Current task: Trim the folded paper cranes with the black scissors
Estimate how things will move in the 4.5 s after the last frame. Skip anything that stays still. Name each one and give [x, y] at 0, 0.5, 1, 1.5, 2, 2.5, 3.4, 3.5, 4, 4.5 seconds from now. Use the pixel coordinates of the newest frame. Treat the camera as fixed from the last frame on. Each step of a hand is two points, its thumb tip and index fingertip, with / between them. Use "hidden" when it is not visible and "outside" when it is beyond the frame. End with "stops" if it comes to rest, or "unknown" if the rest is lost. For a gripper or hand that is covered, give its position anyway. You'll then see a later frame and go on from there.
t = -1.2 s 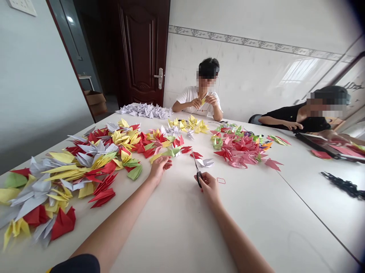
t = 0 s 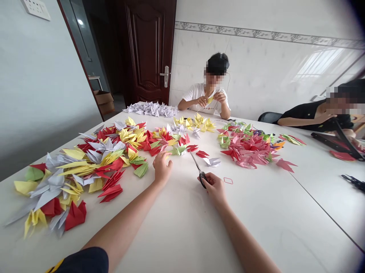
yellow paper crane: [167, 158] [170, 156] [172, 158] [173, 156] [177, 158] [179, 157] [176, 157] [176, 157] [179, 159] [179, 160]
left hand: [169, 161]/[172, 154] [167, 163]/[170, 152] [168, 165]/[170, 153] [171, 164]/[172, 152] [177, 164]/[175, 161] [178, 163]/[181, 161] [179, 163]/[173, 156] [177, 162]/[174, 156] [180, 164]/[176, 155] [181, 165]/[179, 156]

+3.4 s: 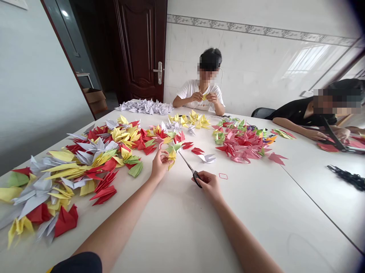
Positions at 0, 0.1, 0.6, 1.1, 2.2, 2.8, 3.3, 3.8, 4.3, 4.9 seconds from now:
black-handled scissors: [193, 173] [193, 173] [192, 173] [191, 173] [192, 177] [187, 179] stops
left hand: [174, 161]/[168, 155] [172, 160]/[169, 154] [175, 162]/[170, 153] [176, 163]/[174, 154] [170, 159]/[171, 153] stops
right hand: [193, 177]/[193, 180] [193, 177]/[192, 180] [193, 178]/[192, 180] [192, 177]/[191, 180] [192, 184]/[194, 185] [190, 184]/[191, 186] [190, 181]/[192, 183] stops

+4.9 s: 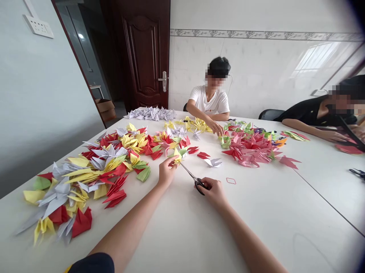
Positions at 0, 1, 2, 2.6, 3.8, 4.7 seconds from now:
black-handled scissors: [196, 180] [196, 182] [196, 182] [205, 175] [196, 182] [199, 176]
right hand: [196, 185]/[199, 188] [196, 186]/[198, 191] [196, 186]/[197, 191] [204, 178]/[205, 183] [198, 187]/[202, 190] [201, 182]/[201, 178]

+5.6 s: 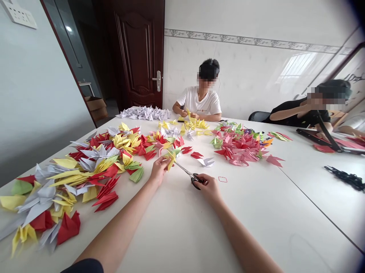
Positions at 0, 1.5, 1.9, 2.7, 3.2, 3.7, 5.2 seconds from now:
black-handled scissors: [192, 176] [200, 174] [198, 173] [197, 173] [199, 172] [202, 172] [205, 174]
red paper crane: hidden hidden hidden [137, 168] [150, 158] [180, 169] [189, 175]
left hand: [172, 159]/[170, 159] [173, 173]/[174, 171] [134, 171]/[139, 166] [138, 170]/[137, 165] [155, 161]/[155, 154] [183, 172]/[183, 167] [187, 174]/[185, 166]
right hand: [194, 182]/[194, 179] [197, 176]/[200, 177] [197, 177]/[199, 178] [196, 177]/[199, 178] [197, 175]/[198, 178] [193, 176]/[198, 177] [195, 178]/[201, 177]

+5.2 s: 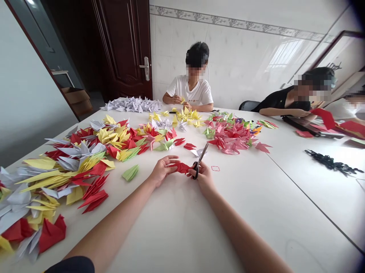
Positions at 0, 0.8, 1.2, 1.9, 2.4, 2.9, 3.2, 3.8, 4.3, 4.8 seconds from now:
black-handled scissors: [198, 165] [192, 166] [190, 168] [181, 176] [181, 175] [181, 175] [181, 175] [189, 165] [185, 168] [183, 171]
red paper crane: [182, 168] [183, 172] [171, 160] [165, 156] [164, 156] stops
left hand: [179, 167]/[178, 158] [185, 177]/[186, 170] [174, 161]/[171, 161] [167, 157]/[166, 156] [166, 156]/[165, 155] [166, 157]/[164, 155] [165, 157]/[164, 155] [164, 156]/[161, 157] [160, 153]/[158, 154] [161, 152]/[161, 154]
right hand: [188, 169]/[194, 168] [185, 172]/[191, 171] [185, 171]/[188, 177] [177, 183]/[189, 184] [178, 181]/[190, 183] [178, 181]/[190, 183] [177, 182]/[189, 183] [187, 170]/[190, 166] [185, 174]/[186, 170] [185, 175]/[186, 173]

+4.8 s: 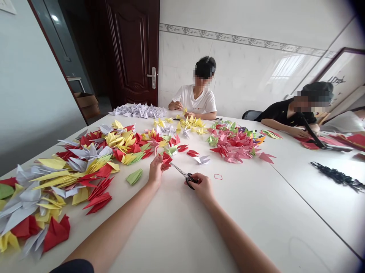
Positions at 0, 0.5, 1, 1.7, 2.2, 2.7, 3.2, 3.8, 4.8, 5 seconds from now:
black-handled scissors: [186, 177] [202, 171] [201, 154] [198, 173] [197, 173] [197, 172] [197, 173] [200, 173] [206, 173] [206, 172]
red paper crane: [166, 160] [205, 151] [199, 126] hidden hidden hidden hidden hidden hidden hidden
green paper crane: [134, 177] [134, 177] [134, 177] [134, 177] [134, 177] [147, 173] [161, 168] [185, 178] [186, 176] [186, 175]
left hand: [165, 157]/[165, 159] [165, 155]/[166, 158] [163, 155]/[166, 159] [167, 158]/[169, 162] [174, 164]/[176, 167] [143, 172]/[145, 166] [166, 174]/[166, 167] [190, 182]/[191, 174] [183, 172]/[186, 169] [182, 171]/[185, 167]
right hand: [188, 181]/[188, 180] [199, 176]/[201, 176] [198, 150]/[201, 160] [193, 173]/[198, 179] [193, 175]/[197, 179] [193, 175]/[198, 180] [193, 175]/[198, 181] [192, 177]/[194, 178] [195, 177]/[199, 176] [195, 177]/[199, 177]

